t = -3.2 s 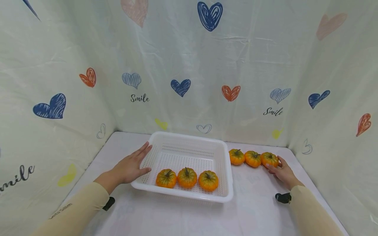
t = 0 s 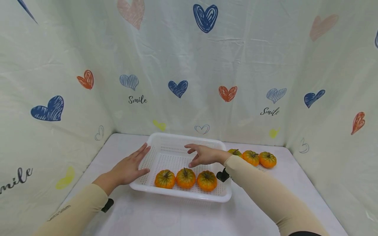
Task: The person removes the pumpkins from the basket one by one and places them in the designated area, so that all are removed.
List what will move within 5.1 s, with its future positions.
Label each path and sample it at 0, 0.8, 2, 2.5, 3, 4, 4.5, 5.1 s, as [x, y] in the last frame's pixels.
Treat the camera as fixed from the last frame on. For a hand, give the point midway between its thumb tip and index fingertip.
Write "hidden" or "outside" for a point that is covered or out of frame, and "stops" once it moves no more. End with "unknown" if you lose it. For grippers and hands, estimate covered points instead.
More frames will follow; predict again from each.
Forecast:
small orange pumpkin: [186, 178] [186, 178] [183, 171] [182, 171] [182, 168] [188, 149] [205, 139] [236, 151]
right hand: [183, 158] [182, 174] [180, 172] [180, 172] [179, 169] [186, 148] [203, 139] [236, 150]

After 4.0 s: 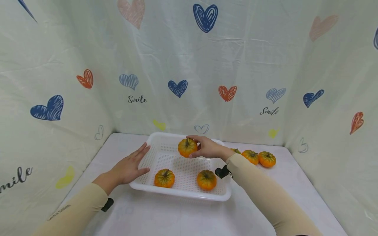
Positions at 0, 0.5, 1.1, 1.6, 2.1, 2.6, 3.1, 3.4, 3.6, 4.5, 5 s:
small orange pumpkin: [188, 148] [204, 139] [236, 151] [244, 164] [242, 170] [239, 172] stops
right hand: [186, 148] [203, 139] [236, 150] [244, 164] [243, 170] [239, 172] stops

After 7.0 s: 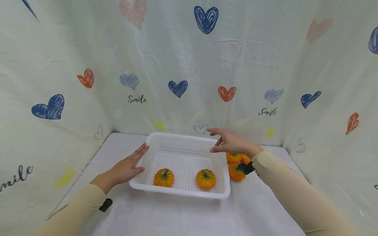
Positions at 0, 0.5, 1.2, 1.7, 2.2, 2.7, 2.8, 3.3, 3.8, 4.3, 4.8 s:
small orange pumpkin: [164, 178] [164, 178] [164, 178] [163, 178] [162, 178] [162, 178] [162, 178] [162, 178] [165, 168] [181, 152] [223, 148]
right hand: [207, 142] [173, 157] [162, 172] [161, 179] [160, 179] [159, 180] [159, 179] [159, 180] [162, 169] [179, 152] [223, 148]

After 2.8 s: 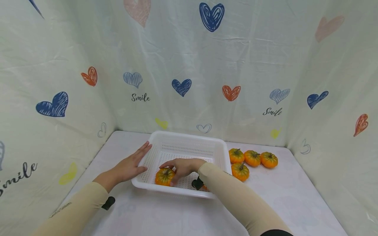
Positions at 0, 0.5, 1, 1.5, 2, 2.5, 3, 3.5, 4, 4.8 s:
small orange pumpkin: [165, 177] [165, 177] [168, 167] [185, 151] [227, 148] [257, 163] [262, 169] [260, 174] stops
right hand: [162, 179] [162, 179] [165, 168] [182, 152] [226, 148] [257, 164] [262, 170] [260, 175] stops

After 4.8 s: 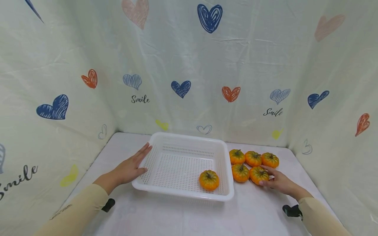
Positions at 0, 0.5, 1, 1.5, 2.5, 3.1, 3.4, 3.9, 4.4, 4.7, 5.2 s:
small orange pumpkin: [209, 180] [209, 180] [209, 180] [209, 180] [209, 180] [209, 180] [208, 181] [204, 183] [194, 181] [191, 183] [185, 176]
right hand: [260, 176] [261, 177] [261, 177] [268, 173] [214, 150] [201, 165] [200, 171] [195, 175] [186, 176] [185, 178] [180, 171]

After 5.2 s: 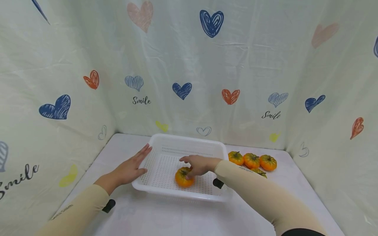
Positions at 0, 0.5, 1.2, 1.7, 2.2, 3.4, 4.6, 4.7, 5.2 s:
small orange pumpkin: [185, 177] [184, 175] [182, 175] [182, 174] [181, 171] [195, 154] [253, 156] [256, 158] [270, 166]
right hand: [180, 172] [179, 170] [180, 176] [179, 176] [178, 172] [193, 155] [253, 156] [257, 158] [271, 168]

